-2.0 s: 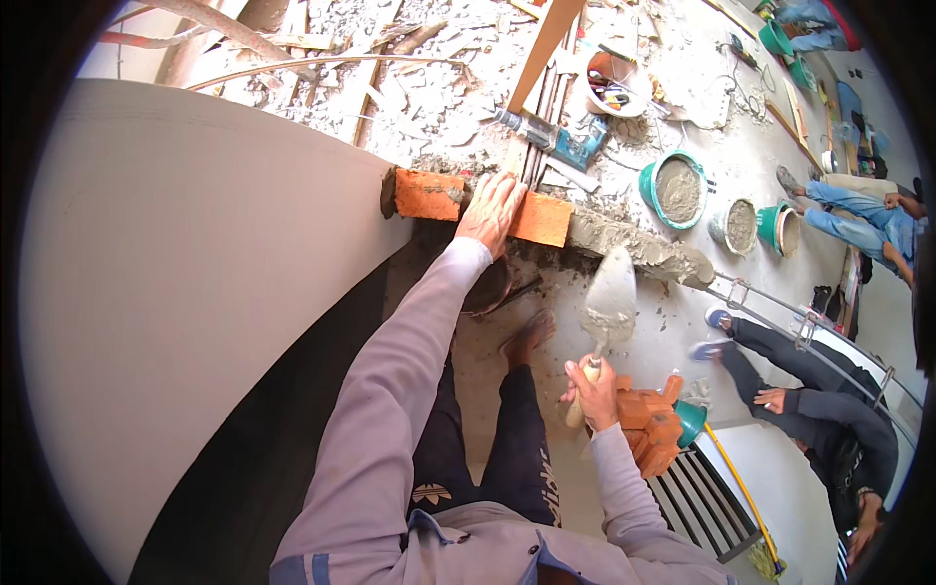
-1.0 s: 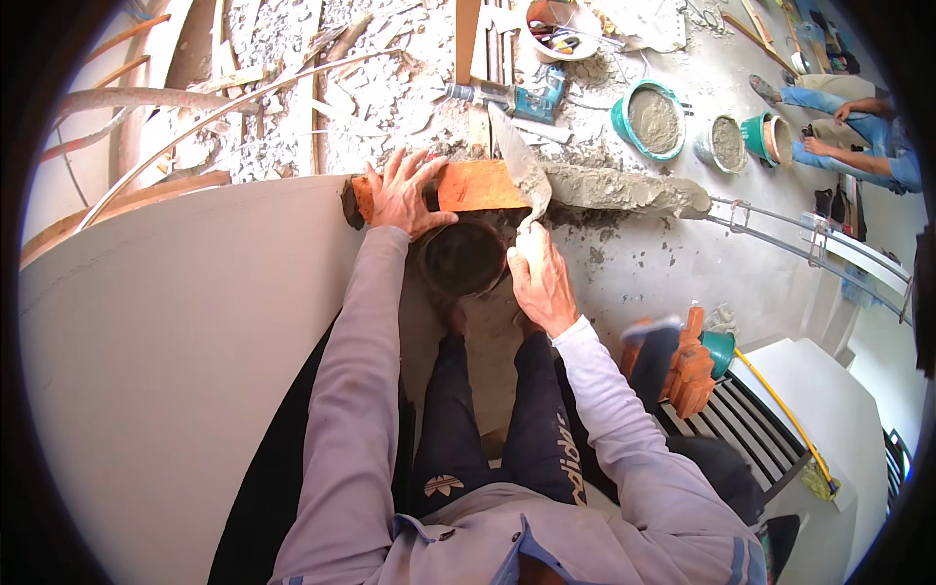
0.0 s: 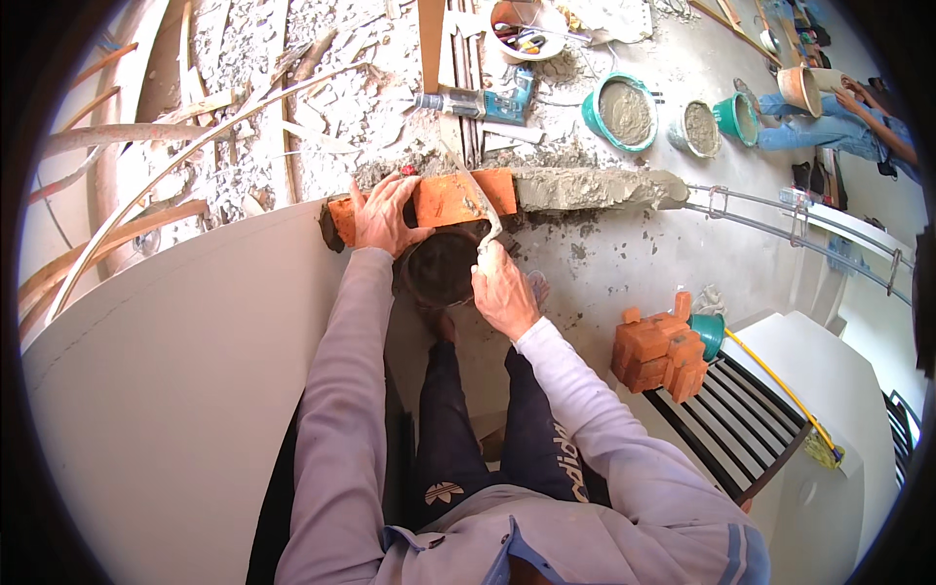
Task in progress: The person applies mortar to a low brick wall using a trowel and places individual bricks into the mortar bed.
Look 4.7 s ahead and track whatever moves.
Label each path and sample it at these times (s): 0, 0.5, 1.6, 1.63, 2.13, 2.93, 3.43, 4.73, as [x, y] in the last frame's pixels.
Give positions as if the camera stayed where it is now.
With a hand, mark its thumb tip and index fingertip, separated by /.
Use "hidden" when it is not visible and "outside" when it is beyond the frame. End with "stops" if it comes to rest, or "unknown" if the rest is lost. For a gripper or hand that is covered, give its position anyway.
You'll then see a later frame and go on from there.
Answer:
steel trowel with wooden handle: [481, 200] [503, 190] [449, 154] [443, 155] [457, 189] [400, 251] [482, 256] [475, 210]
left hand: [428, 232]/[417, 175] [427, 234]/[421, 178] [484, 234]/[488, 209] [485, 234]/[488, 209] [516, 340]/[510, 312] [500, 429]/[483, 409] [489, 432]/[475, 413] [480, 412]/[466, 393]
right hand: [479, 267]/[489, 240] [493, 268]/[504, 241] [485, 163]/[494, 157] [485, 162]/[492, 154] [504, 226]/[491, 203] [406, 285]/[413, 294] [500, 273]/[504, 267] [524, 268]/[519, 244]

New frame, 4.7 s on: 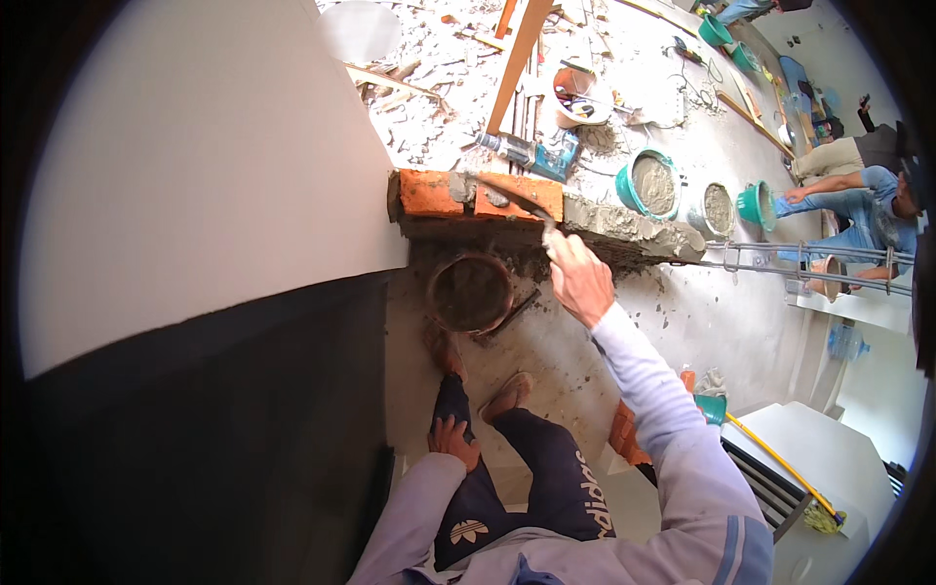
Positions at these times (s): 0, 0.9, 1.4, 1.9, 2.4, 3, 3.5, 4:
steel trowel with wooden handle: [526, 205] [474, 310] [521, 300] [539, 231] [509, 245] [533, 261] [487, 176] [528, 243]
left hand: [474, 442]/[462, 422] [468, 469]/[456, 447] [477, 451]/[463, 432] [470, 444]/[458, 426] [466, 441]/[456, 424] [455, 434]/[440, 413] [460, 447]/[442, 421] [451, 448]/[438, 420]
right hand: [560, 266]/[559, 241] [477, 335]/[478, 322] [552, 355]/[550, 331] [543, 281]/[538, 279] [522, 286]/[525, 281] [538, 312]/[545, 302] [519, 216]/[520, 195] [527, 282]/[533, 293]

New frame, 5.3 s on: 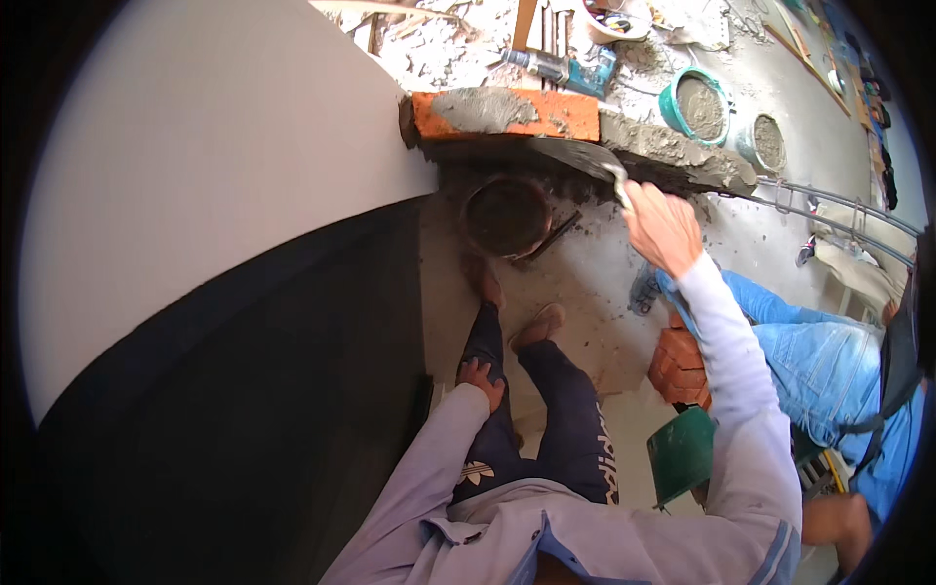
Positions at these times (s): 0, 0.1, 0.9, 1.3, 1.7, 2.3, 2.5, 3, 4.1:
steel trowel with wooden handle: [588, 159] [590, 169] [508, 234] [531, 251] [500, 178] [445, 162] [434, 155] [472, 78] [560, 163]
left hand: [499, 382]/[485, 363] [500, 381]/[485, 361] [496, 391]/[483, 365] [495, 384]/[481, 359] [500, 384]/[480, 357] [491, 378]/[466, 349] [496, 373]/[471, 346] unknown
right hand: [607, 199]/[611, 183] [618, 220]/[623, 204] [516, 260]/[523, 257] [553, 295]/[551, 282] [468, 262]/[490, 221] [430, 228]/[444, 204] [448, 210]/[447, 217] [509, 100]/[513, 99] [570, 218]/[576, 193]

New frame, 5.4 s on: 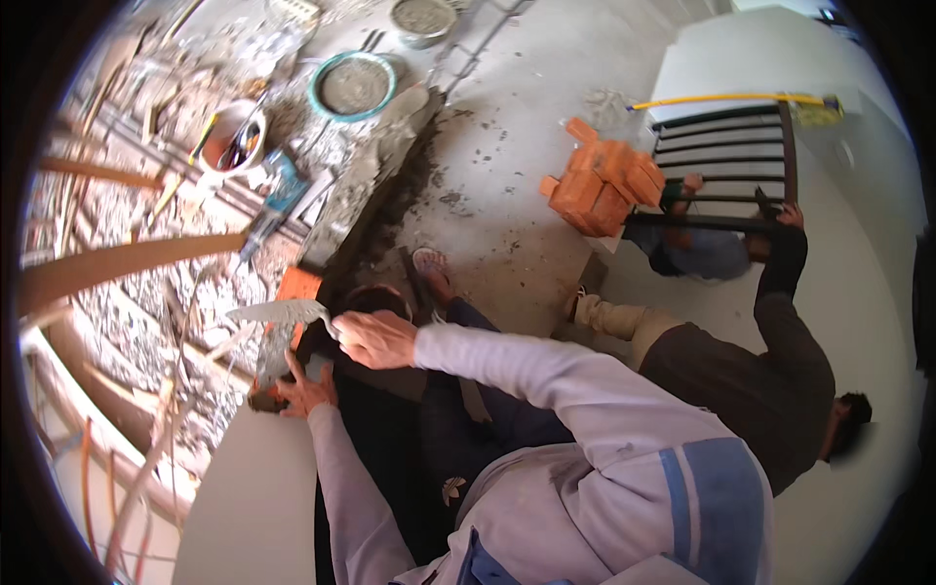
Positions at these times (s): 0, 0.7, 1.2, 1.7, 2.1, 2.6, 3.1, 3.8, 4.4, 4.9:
steel trowel with wooden handle: [297, 312] [632, 175] [640, 174] [585, 215] [427, 141] [461, 182] [421, 193] [346, 212] [339, 220] [346, 203]
orange clay brick: hidden [611, 198] [616, 199] [546, 210] [444, 234] [331, 209] [339, 219] stops
left hand: [324, 370]/[281, 353] [446, 350]/[433, 341] [530, 261]/[518, 263] [553, 202]/[495, 198] [439, 278]/[398, 227] [346, 234]/[301, 211] [347, 249]/[307, 222] [341, 262]/[305, 235] stops
right hand: [346, 350]/[344, 331] [605, 189]/[617, 195] [611, 176]/[615, 188] [581, 227]/[570, 224] [479, 228]/[452, 186] [474, 235]/[484, 235] [459, 261]/[455, 238] [387, 261]/[376, 230] [376, 269]/[365, 238] [384, 264]/[377, 232]

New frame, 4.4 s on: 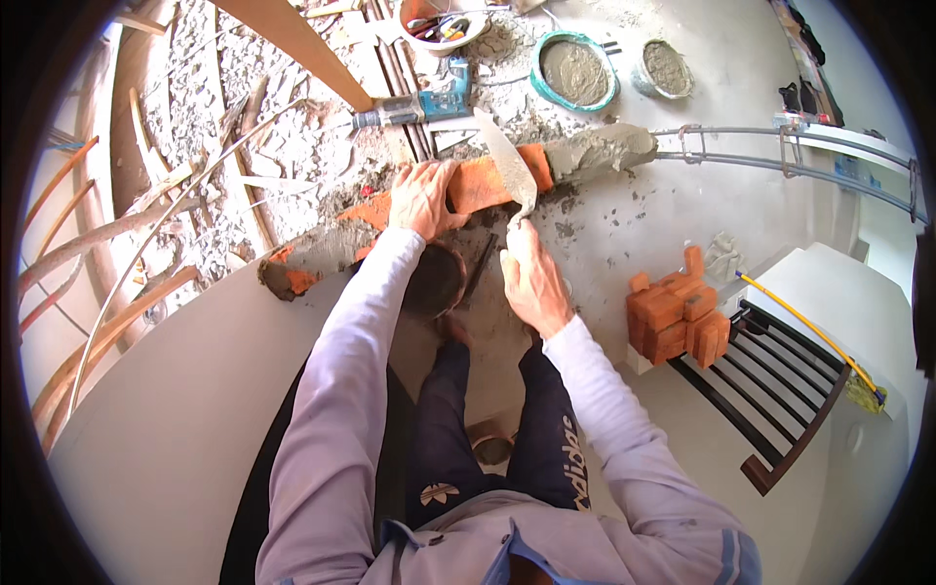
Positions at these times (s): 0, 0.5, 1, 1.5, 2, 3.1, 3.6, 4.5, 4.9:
steel trowel with wooden handle: [515, 177] [533, 169] [522, 183] [528, 122] [437, 139] [507, 206] [458, 269] [499, 248] [538, 186]
left hand: [461, 212]/[454, 160] [456, 214]/[454, 158] [457, 226]/[451, 167] [532, 240]/[518, 189] [519, 227]/[519, 187] [523, 421]/[502, 404] [528, 431]/[518, 429] [521, 428]/[507, 416] [520, 420]/[504, 410]
right hand: [509, 250]/[524, 215] [519, 252]/[538, 220] [534, 251]/[541, 217] [556, 152]/[567, 152] [488, 140]/[492, 137] [537, 249]/[532, 251] [472, 261]/[471, 253] [552, 292]/[541, 272] [558, 252]/[553, 234]

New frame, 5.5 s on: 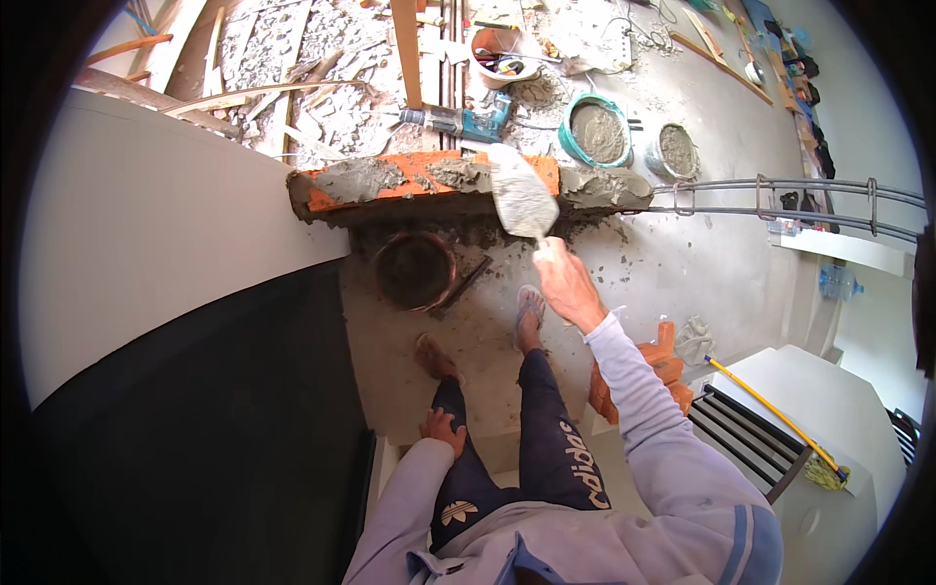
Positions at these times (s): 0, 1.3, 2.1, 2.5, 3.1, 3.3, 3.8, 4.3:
steel trowel with wooden handle: [525, 203] [503, 146] [471, 161] [451, 167] [454, 192] [506, 189] [490, 214] [526, 188]
left hand: [462, 428]/[450, 418] [406, 207]/[418, 155] [405, 204]/[416, 154] [404, 201]/[418, 153] [396, 202]/[412, 155] [388, 193]/[409, 156] [408, 172]/[424, 156] [403, 177]/[411, 159]
right hand: [532, 253]/[540, 247] [552, 166]/[545, 158] [483, 232]/[493, 204] [452, 230]/[461, 209] [446, 237]/[455, 235] [489, 238]/[498, 237] [538, 248]/[538, 232] [542, 250]/[552, 237]

